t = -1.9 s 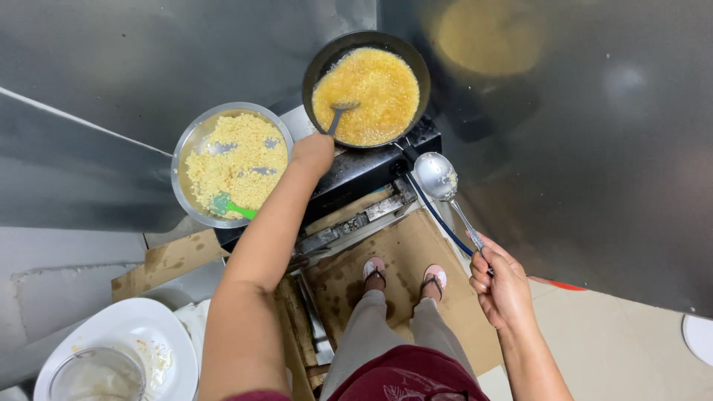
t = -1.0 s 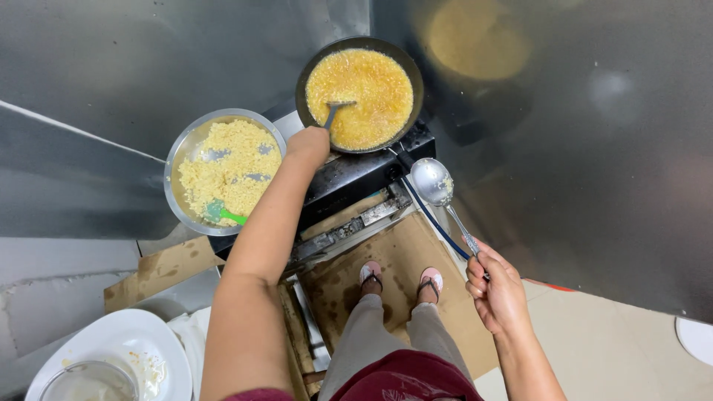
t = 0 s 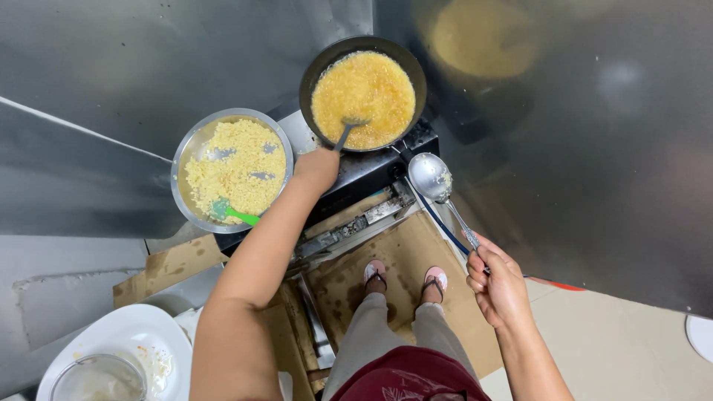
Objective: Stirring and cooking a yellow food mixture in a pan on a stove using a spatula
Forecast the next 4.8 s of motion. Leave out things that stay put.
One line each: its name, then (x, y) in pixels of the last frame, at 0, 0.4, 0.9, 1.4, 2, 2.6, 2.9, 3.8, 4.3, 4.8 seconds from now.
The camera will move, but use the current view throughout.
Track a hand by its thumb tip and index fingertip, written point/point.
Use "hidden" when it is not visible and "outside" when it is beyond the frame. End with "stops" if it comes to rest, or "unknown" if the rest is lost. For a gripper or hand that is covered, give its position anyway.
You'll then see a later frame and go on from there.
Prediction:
dark gray slotted spatula: (345, 133) (348, 143) (362, 102) (344, 117) (337, 145) (346, 99) (362, 106) (341, 120) (348, 133) (335, 139)
metal serving spoon: (448, 203) (448, 201) (460, 203) (456, 200) (445, 203) (457, 210) (456, 208) (459, 199) (460, 178) (413, 147)
left hand: (323, 163)/(332, 167) (327, 163)/(328, 170) (345, 132)/(351, 130) (326, 151)/(335, 149) (316, 163)/(318, 168) (333, 133)/(339, 128) (347, 137)/(352, 135) (338, 172)/(333, 155) (354, 180)/(346, 166) (331, 179)/(331, 170)
right hand: (479, 248)/(464, 232) (479, 248)/(467, 230) (491, 249)/(476, 234) (487, 248)/(472, 233) (476, 249)/(465, 231) (489, 258)/(474, 240) (487, 255)/(472, 239) (498, 243)/(481, 224) (497, 216)/(481, 199) (437, 172)/(428, 161)

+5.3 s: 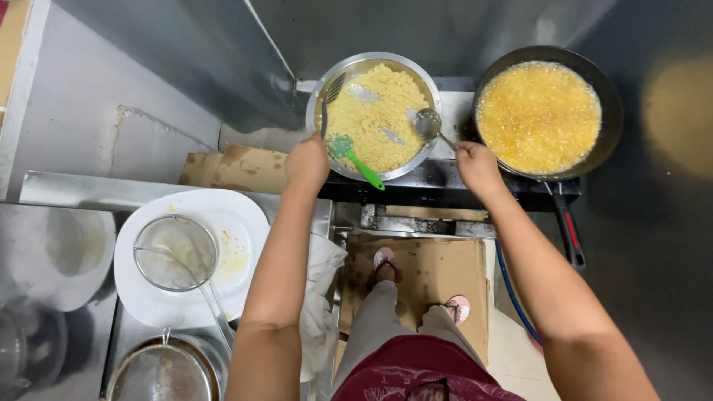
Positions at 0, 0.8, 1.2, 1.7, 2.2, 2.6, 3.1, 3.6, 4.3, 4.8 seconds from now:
dark gray slotted spatula: (324, 111) (331, 130) (337, 131) (325, 131) (344, 150) (401, 137) (514, 151) (551, 159) (530, 146) (532, 137)
metal serving spoon: (440, 136) (391, 151) (374, 136) (385, 132) (389, 123) (445, 124) (563, 158) (568, 159) (599, 167) (632, 204)
left hand: (324, 144)/(320, 137) (325, 169)/(323, 159) (335, 180)/(331, 163) (315, 172)/(313, 162) (324, 184)/(330, 179) (373, 171)/(380, 166) (479, 197)/(481, 180) (513, 203)/(516, 184) (494, 190)/(499, 173) (496, 162)/(501, 154)
right hand: (460, 148)/(454, 143) (402, 156)/(402, 166) (381, 140)/(380, 148) (401, 144)/(401, 148) (407, 139)/(402, 139) (460, 150)/(453, 147) (565, 176)/(554, 174) (572, 176)/(566, 171) (604, 192)/(594, 182) (643, 246)/(632, 228)

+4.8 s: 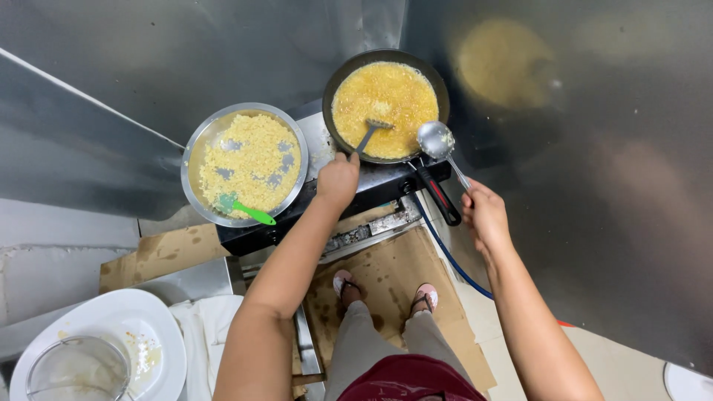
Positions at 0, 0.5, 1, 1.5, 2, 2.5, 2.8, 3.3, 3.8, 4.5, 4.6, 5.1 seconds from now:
dark gray slotted spatula: (369, 134) (374, 95) (365, 139) (362, 148) (356, 146) (359, 137) (378, 155) (361, 150) (357, 156) (363, 135) (364, 137) (367, 143)
metal serving spoon: (450, 159) (466, 171) (447, 151) (416, 131) (410, 134) (415, 138) (422, 134) (418, 142) (427, 137) (326, 142) (294, 155) (275, 188)
left hand: (351, 165)/(352, 156) (364, 124)/(363, 119) (351, 176)/(350, 170) (343, 193)/(348, 179) (344, 190)/(345, 176) (347, 192)/(347, 174) (361, 220)/(362, 196) (358, 195)/(356, 178) (350, 191)/(348, 186) (359, 177)/(360, 163) (384, 192)/(379, 175) (381, 191)/(369, 171)
right hand: (469, 189)/(462, 178) (486, 209)/(478, 193) (466, 181)/(458, 169) (427, 150)/(425, 143) (422, 153)/(418, 145) (429, 165)/(429, 150) (434, 162)/(436, 142) (441, 168)/(437, 149) (453, 167)/(451, 154) (351, 158)/(346, 153) (311, 173)/(310, 167) (278, 202)/(297, 195)

